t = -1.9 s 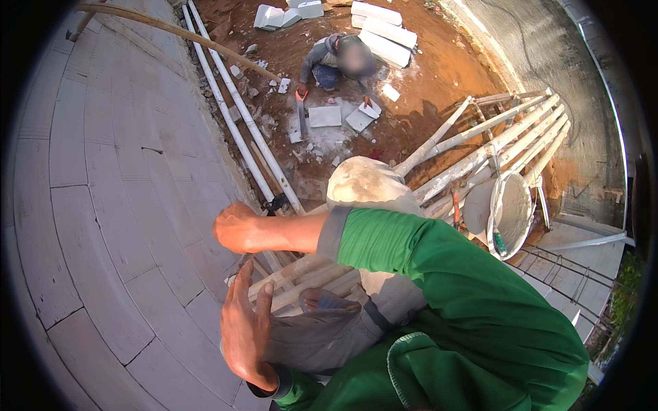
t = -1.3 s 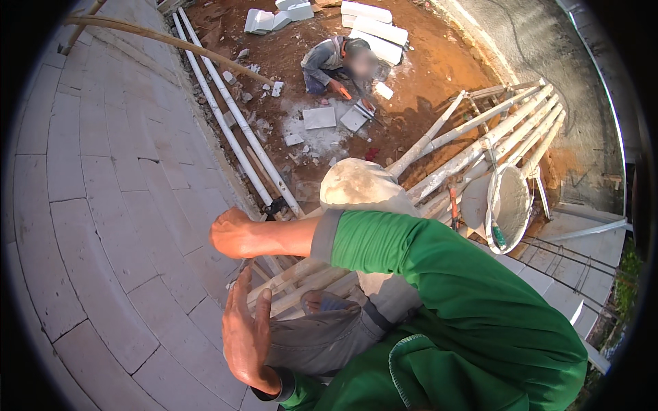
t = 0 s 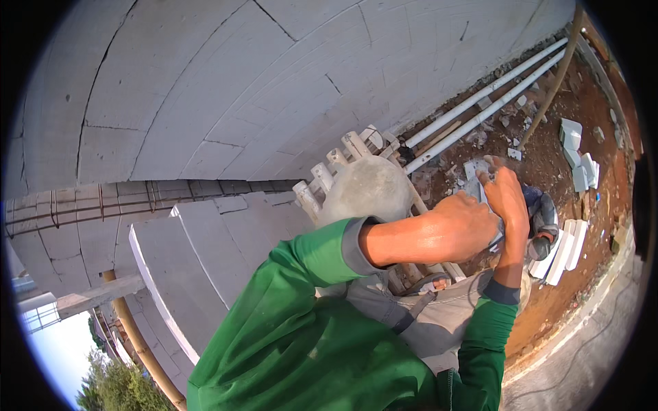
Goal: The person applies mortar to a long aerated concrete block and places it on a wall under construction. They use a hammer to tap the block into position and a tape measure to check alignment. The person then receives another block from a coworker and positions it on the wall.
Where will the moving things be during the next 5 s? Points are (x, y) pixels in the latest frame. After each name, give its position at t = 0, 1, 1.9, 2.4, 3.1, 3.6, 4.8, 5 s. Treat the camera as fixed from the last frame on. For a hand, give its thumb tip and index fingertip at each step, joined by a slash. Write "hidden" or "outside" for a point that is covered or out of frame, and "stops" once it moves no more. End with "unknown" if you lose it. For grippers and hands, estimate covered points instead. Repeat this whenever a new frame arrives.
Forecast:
left hand: (469, 238)/(473, 224) (441, 227)/(449, 198) (448, 232)/(451, 211) (454, 239)/(454, 228) (453, 264)/(457, 255) (454, 258)/(463, 238) (448, 242)/(454, 225) (444, 244)/(451, 226)
right hand: (482, 173)/(490, 158) (420, 150)/(420, 138) (420, 156)/(422, 143) (459, 162)/(468, 144) (467, 169)/(475, 150) (448, 169)/(451, 163) (419, 156)/(419, 144) (417, 159)/(419, 146)

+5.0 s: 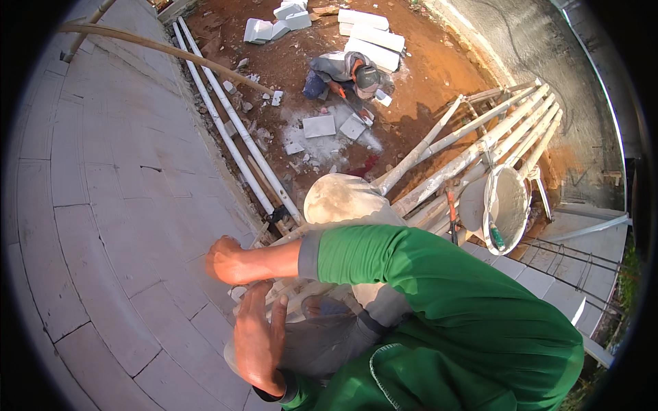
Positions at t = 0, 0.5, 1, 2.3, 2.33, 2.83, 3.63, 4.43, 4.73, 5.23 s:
right hand: (239, 274)/(228, 269) (236, 265)/(229, 264) (235, 262)/(228, 255) (234, 259)/(231, 257) (233, 258)/(231, 257) (233, 259)/(228, 255) (228, 266)/(225, 265) (227, 268)/(222, 264) (226, 269)/(221, 264) (234, 265)/(228, 262)

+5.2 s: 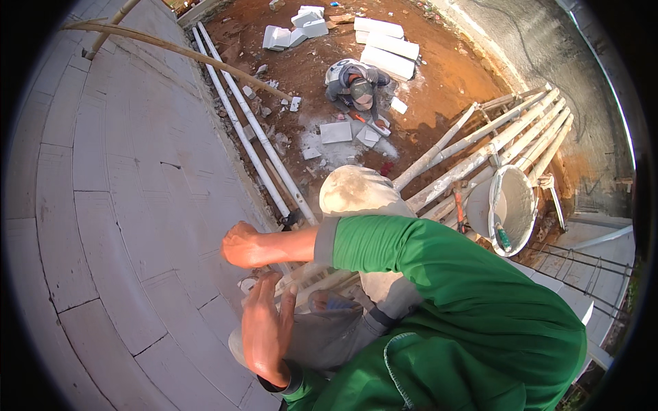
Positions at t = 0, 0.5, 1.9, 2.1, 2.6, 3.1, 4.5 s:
small cut white aerated concrete block: hidden hidden (450, 136) (450, 136) (450, 136) (450, 136) (174, 315)
left hand: (290, 290)/(278, 276) (310, 278)/(303, 276) (267, 326)/(261, 307) (237, 304)/(244, 291) (233, 295)/(235, 293) (250, 317)/(249, 311) (210, 392)/(165, 382)
right hand: (248, 256)/(242, 253) (251, 244)/(240, 230) (225, 210)/(217, 204) (225, 192)/(221, 185) (383, 153)/(388, 144) (374, 139)/(402, 130) (198, 402)/(132, 391)

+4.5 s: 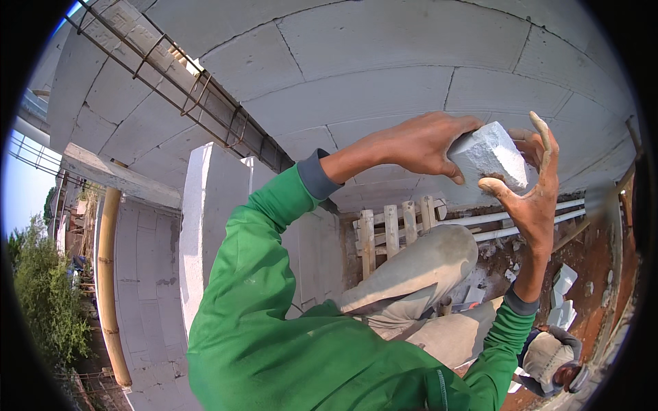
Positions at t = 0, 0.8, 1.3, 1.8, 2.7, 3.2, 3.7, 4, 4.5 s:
small cut white aerated concrete block: (488, 159) (248, 131) (236, 133) (233, 135) (238, 138) (239, 135) (237, 134) (242, 130) (242, 132)
left hand: (457, 184)/(480, 132) (213, 118)/(210, 114) (201, 121)/(196, 117) (210, 121)/(191, 118) (224, 127)/(196, 121) (225, 129)/(224, 124) (230, 127)/(228, 120) (238, 130)/(199, 120) (222, 124)/(223, 120)
right hand: (479, 186)/(527, 119) (254, 143)/(258, 107) (243, 142)/(240, 108) (235, 146)/(231, 113) (258, 160)/(259, 137) (257, 153)/(257, 130) (269, 133)/(265, 129) (260, 114)/(253, 123) (241, 154)/(246, 130)

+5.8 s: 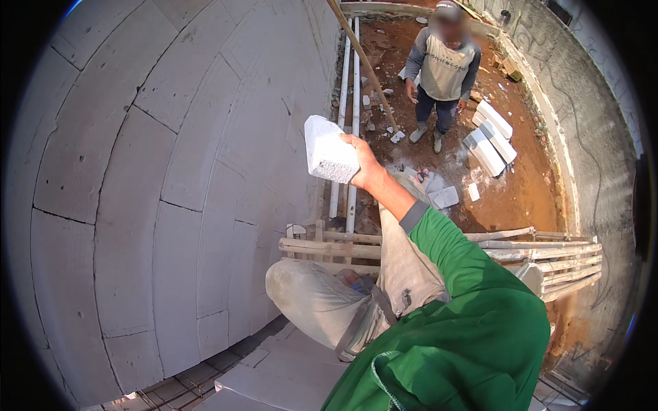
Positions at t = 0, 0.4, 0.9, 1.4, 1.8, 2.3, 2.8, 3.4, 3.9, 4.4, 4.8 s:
small cut white aerated concrete block: (329, 150) (391, 130) (415, 119) (414, 112) hidden hidden hidden hidden hidden hidden hidden
left hand: (174, 404)/outside (152, 385)/(150, 393) outside outside outside outside (321, 242)/(309, 241) (309, 244)/(303, 241) (307, 242)/(304, 242) (304, 235)/(303, 240) (298, 237)/(297, 240)
right hand: (341, 137)/(324, 139) (408, 127)/(396, 128) (426, 119)/(416, 116) (424, 114)/(417, 110) (425, 105)/(417, 104) (410, 112)/(407, 113) (401, 146)/(405, 144) (400, 160)/(402, 155) (407, 177)/(408, 156) (408, 177)/(409, 156) (398, 193)/(398, 171)

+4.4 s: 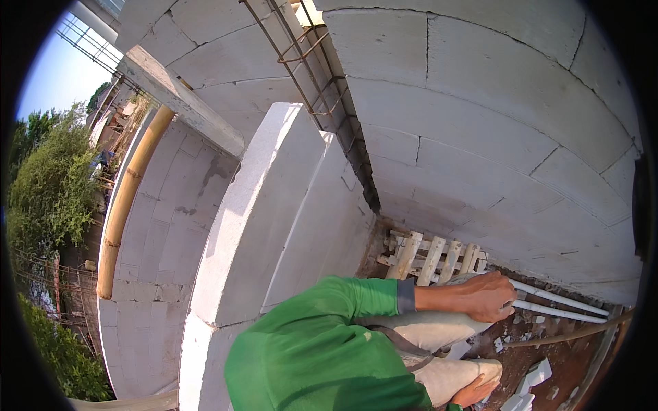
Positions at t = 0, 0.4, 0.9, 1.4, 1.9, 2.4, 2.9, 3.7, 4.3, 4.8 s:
left hand: (505, 311)/(497, 305) (505, 306)/(498, 299) (501, 304)/(496, 297) (502, 302)/(498, 294) (503, 303)/(499, 295) (502, 302)/(497, 295) (502, 302)/(498, 296) (503, 306)/(498, 298) (507, 339)/(511, 331) (494, 356)/(494, 353)
right hand: (484, 374)/(498, 377) (482, 370)/(497, 371) (481, 370)/(493, 370) (483, 370)/(494, 370) (482, 370)/(494, 371) (486, 370)/(497, 372) (487, 369)/(499, 372) (488, 373)/(499, 375) (487, 371)/(498, 373) (464, 389)/(479, 388)

